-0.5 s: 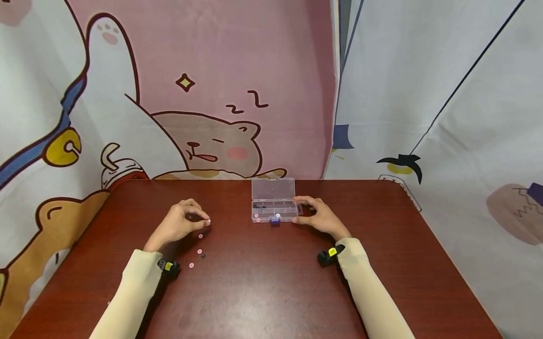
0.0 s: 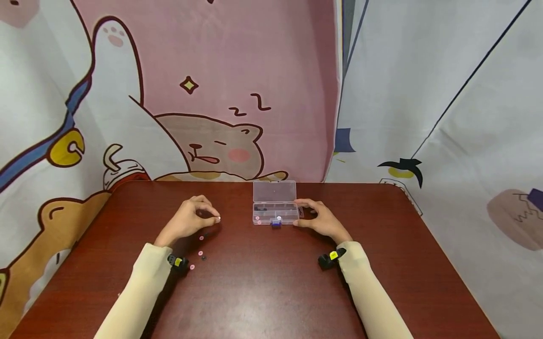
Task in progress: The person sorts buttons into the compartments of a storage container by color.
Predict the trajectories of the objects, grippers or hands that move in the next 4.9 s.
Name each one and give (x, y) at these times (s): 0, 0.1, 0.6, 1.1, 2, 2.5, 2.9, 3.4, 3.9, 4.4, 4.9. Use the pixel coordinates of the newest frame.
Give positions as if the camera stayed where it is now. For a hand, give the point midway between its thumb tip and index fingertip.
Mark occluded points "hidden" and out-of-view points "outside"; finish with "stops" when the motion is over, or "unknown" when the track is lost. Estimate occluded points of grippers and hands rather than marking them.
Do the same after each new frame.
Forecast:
pale pink button: (218, 218) (221, 218) (229, 215) (237, 214) (251, 212) (260, 211) (269, 209) (277, 210) (283, 209) (284, 209) (291, 222)
left hand: (225, 220) (226, 219) (235, 215) (243, 214) (257, 212) (267, 211) (274, 210) (284, 211) (290, 211) (290, 209) (283, 206)

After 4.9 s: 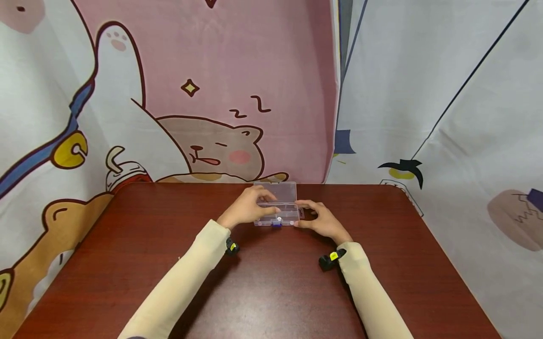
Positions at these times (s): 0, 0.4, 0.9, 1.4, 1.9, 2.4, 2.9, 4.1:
left hand: (284, 207) (274, 208) (260, 209) (243, 214) (229, 211) (210, 205) (204, 212) (206, 241)

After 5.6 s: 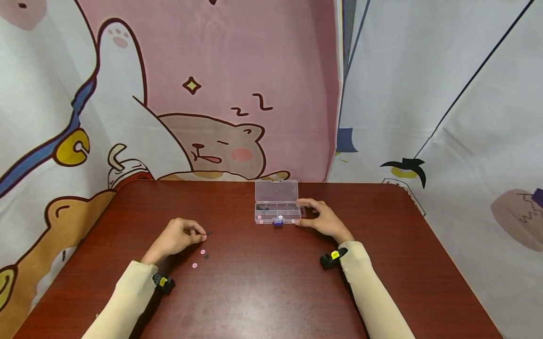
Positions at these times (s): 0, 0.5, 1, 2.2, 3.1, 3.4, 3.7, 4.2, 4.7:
pink button: (204, 236) (207, 232) (211, 230) (228, 217) (250, 210) (255, 208) (259, 207) (262, 208) (274, 217)
left hand: (210, 238) (211, 235) (216, 231) (234, 219) (256, 211) (262, 210) (266, 209) stops

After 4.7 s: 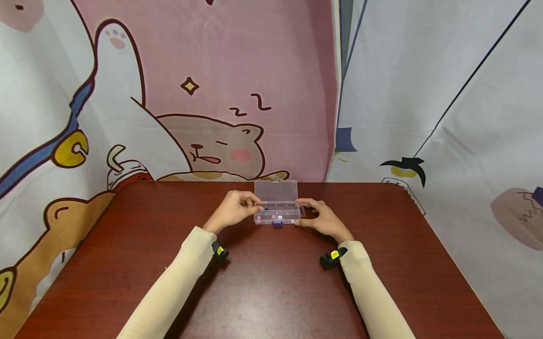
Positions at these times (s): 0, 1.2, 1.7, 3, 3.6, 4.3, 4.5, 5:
left hand: (268, 208) (246, 202) (232, 206) (216, 233) stops

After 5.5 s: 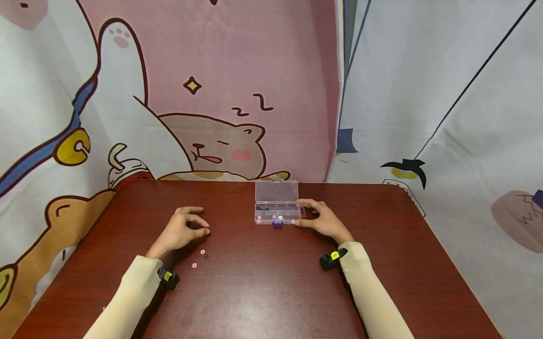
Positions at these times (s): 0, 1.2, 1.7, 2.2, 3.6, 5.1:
black button: (210, 229) (223, 216) (232, 213) (243, 208) (262, 199) (262, 207)
left hand: (213, 230) (227, 218) (237, 214) (247, 209) (269, 201) (245, 197)

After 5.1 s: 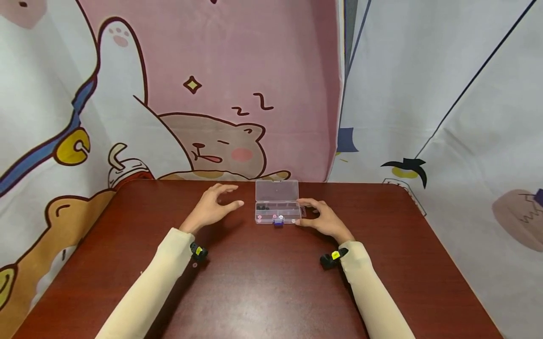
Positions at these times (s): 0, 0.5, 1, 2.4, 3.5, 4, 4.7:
left hand: (246, 196) (232, 203) (220, 219) (209, 249) (208, 254) stops

